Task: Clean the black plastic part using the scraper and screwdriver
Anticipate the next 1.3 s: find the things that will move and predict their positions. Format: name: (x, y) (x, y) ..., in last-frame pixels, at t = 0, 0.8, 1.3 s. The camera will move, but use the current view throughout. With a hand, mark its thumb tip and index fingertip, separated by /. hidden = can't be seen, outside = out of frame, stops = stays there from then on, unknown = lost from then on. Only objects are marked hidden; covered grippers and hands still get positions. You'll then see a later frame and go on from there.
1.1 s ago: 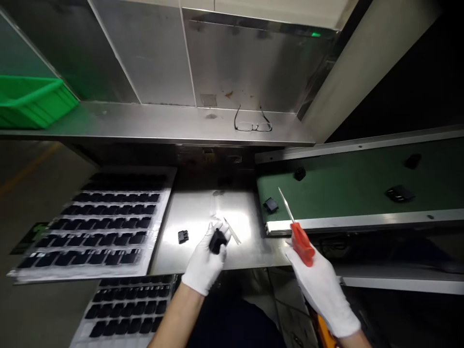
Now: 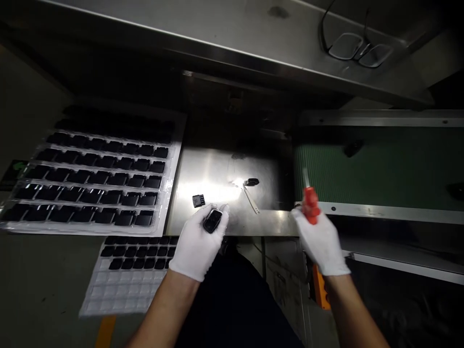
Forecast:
black plastic shell part: (212, 221) (218, 232) (222, 235)
left hand: (233, 218)/(231, 208) (240, 224)/(237, 230) (243, 230)/(239, 238)

